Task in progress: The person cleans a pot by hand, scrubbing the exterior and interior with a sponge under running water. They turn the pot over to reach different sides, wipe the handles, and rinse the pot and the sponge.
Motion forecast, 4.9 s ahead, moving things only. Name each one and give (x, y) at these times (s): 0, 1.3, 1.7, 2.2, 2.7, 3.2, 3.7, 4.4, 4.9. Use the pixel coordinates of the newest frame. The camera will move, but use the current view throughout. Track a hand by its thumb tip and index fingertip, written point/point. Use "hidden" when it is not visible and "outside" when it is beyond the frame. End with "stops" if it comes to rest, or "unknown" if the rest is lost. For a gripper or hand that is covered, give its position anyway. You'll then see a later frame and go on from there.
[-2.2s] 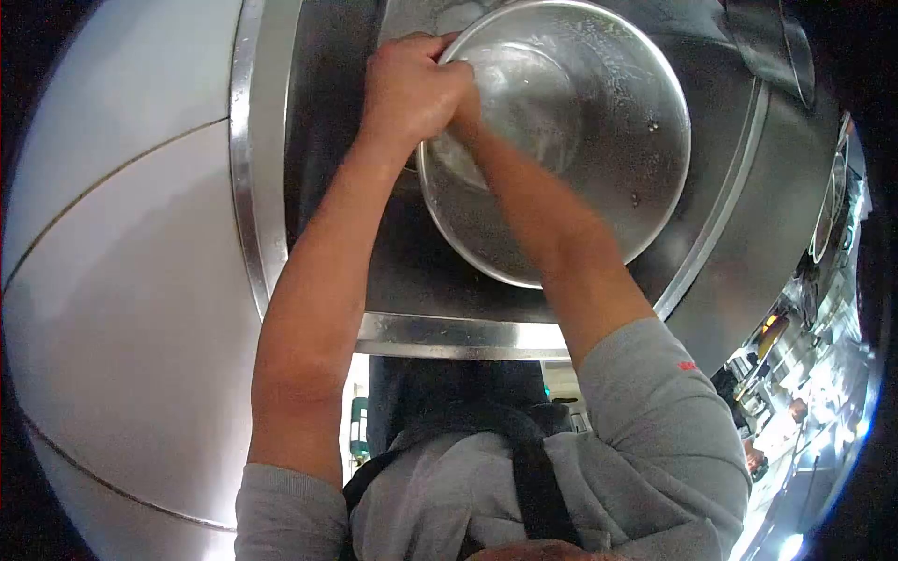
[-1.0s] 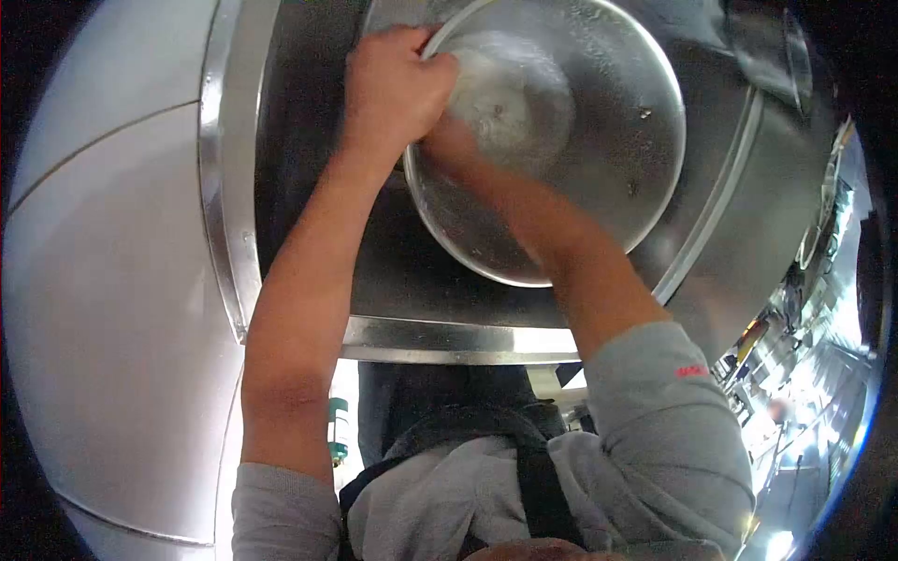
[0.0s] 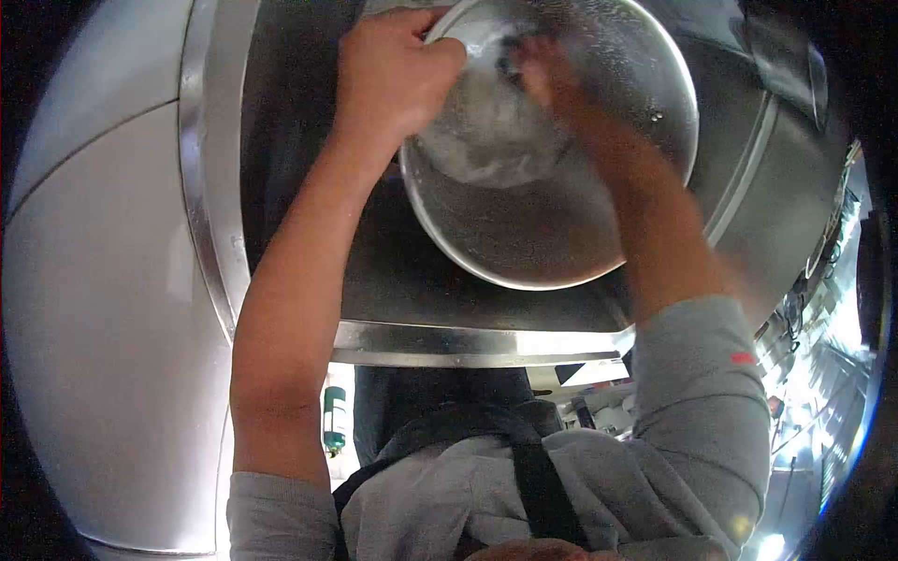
large stainless steel pot: (549, 135) (573, 166) (566, 179) (573, 156) (584, 100) (604, 62) (609, 60) (667, 154) (613, 121)
dark scrubbing sponge: (512, 59) (465, 212) (548, 248) (481, 42) outside outside outside hidden hidden
left hand: (453, 43)/(449, 21) (457, 61)/(437, 37) (459, 68)/(449, 36) (446, 106)/(418, 71) (476, 209)/(426, 113) (476, 105)/outside (479, 78)/outside unknown
right hand: (518, 69)/(515, 56) (509, 234)/(509, 227) (567, 231)/(570, 226) (477, 47)/(475, 42) outside outside outside unknown

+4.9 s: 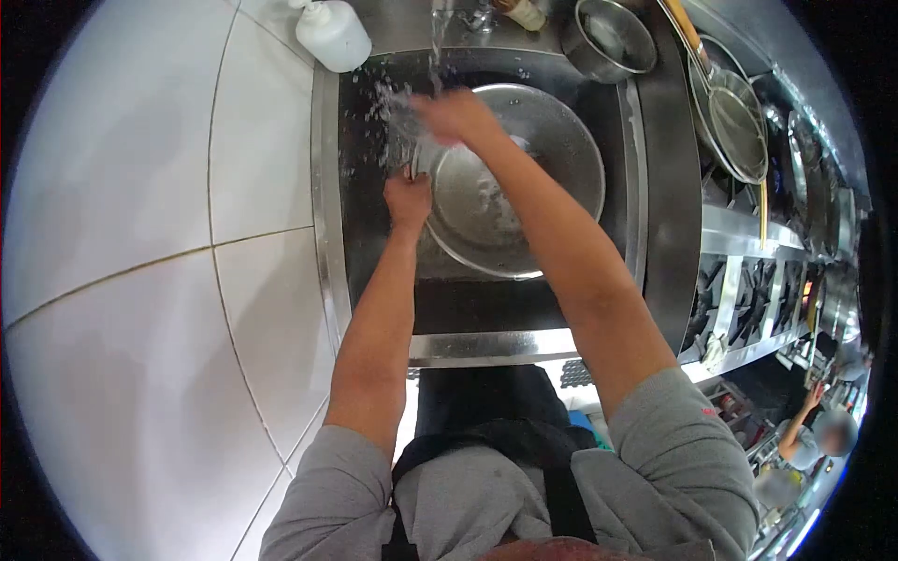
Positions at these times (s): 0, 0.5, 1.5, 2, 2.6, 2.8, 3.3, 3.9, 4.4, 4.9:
large stainless steel pot: (514, 181) (471, 194) (445, 181) (445, 184) (446, 193) (459, 192) (468, 182) (482, 169) (495, 175) (469, 179)
left hand: (423, 177)/(420, 175) (450, 236)/(439, 222) (437, 139)/(410, 124) (439, 128)/(386, 118) (388, 138)/(404, 135) (415, 147)/(411, 125) (418, 192)/(406, 165) (424, 165)/(418, 138) (400, 160)/(409, 169) (439, 169)/(425, 182)
right hand: (422, 91)/(434, 110) (467, 125)/(471, 135) (441, 67)/(435, 75) (437, 78)/(432, 83) (433, 97)/(428, 105) (425, 84)/(420, 86) (423, 103)/(422, 106) (428, 117)/(430, 114) (443, 56)/(436, 54) (458, 73)/(454, 96)

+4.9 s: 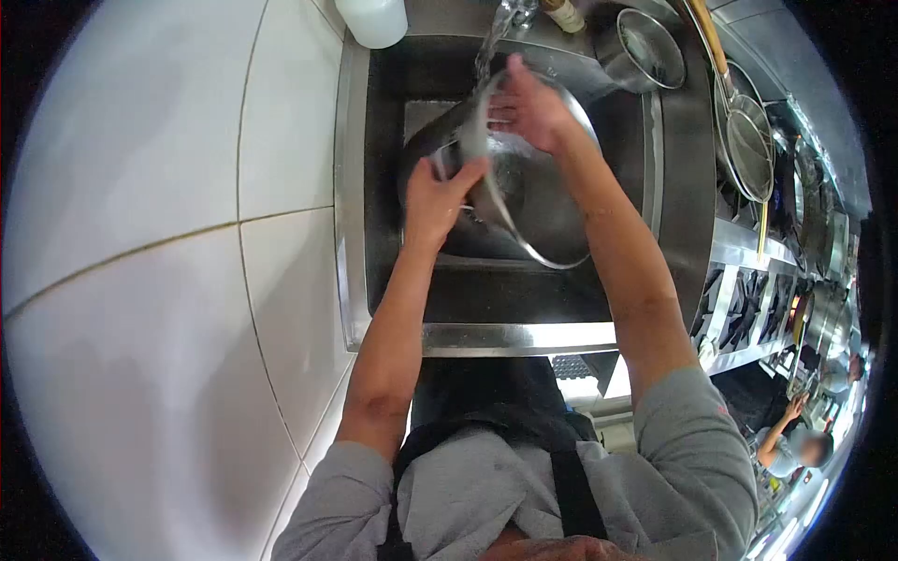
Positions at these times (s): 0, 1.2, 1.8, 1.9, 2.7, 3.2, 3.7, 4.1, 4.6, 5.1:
large stainless steel pot: (501, 171) (497, 195) (494, 186) (497, 182) (514, 163) (528, 174) (528, 178) (526, 172) (520, 172) (516, 157)
left hand: (483, 160)/(462, 170) (583, 326)/(580, 314) (472, 73)/(476, 85) (471, 59)/(479, 67) (506, 95)/(481, 87) (487, 156)/(477, 118) (464, 182)/(412, 133) (458, 187)/(432, 165) (440, 141)/(426, 150) (428, 125)/(420, 142)
right hand: (506, 66)/(491, 86) (627, 224)/(597, 211) (535, 153)/(524, 157) (531, 153)/(523, 158) (500, 45)/(479, 67) (447, 87)/(434, 95) (436, 114)/(439, 124) (495, 82)/(481, 85) (479, 72)/(462, 83) (483, 70)/(475, 71)

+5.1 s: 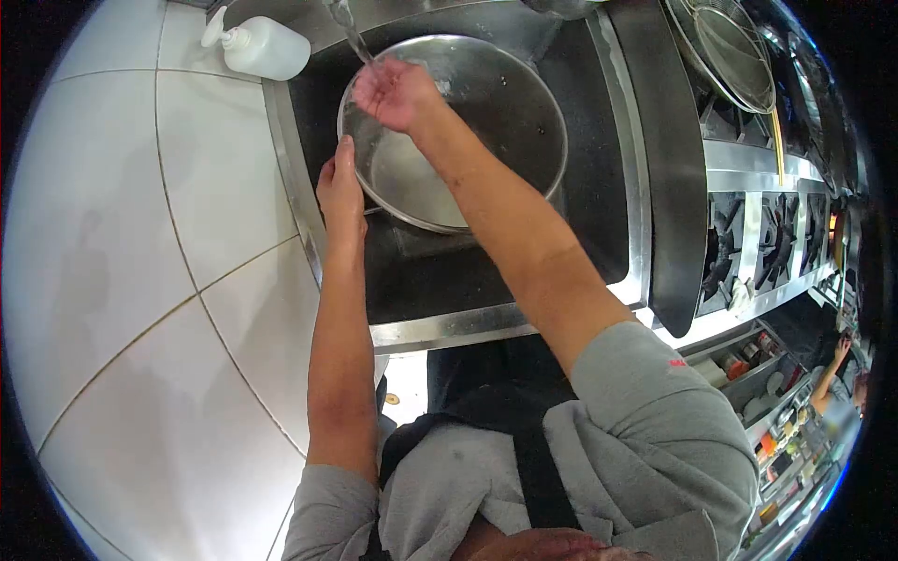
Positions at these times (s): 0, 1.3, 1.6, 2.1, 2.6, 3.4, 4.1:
large stainless steel pot: (452, 135) (437, 157) (438, 161) (443, 151) (447, 129) (437, 148) (456, 157)
left hand: (343, 140)/(354, 152) (397, 134)/(375, 138) (403, 134)/(378, 135) (393, 115)/(377, 122) (333, 102)/(342, 112) (345, 102)/(352, 112) (402, 205)/(366, 159)
right hand: (392, 58)/(381, 64) (425, 212)/(424, 214) (473, 161)/(472, 153) (471, 210)/(474, 201) (385, 45)/(365, 55) (415, 39)/(408, 74) (374, 78)/(365, 90)

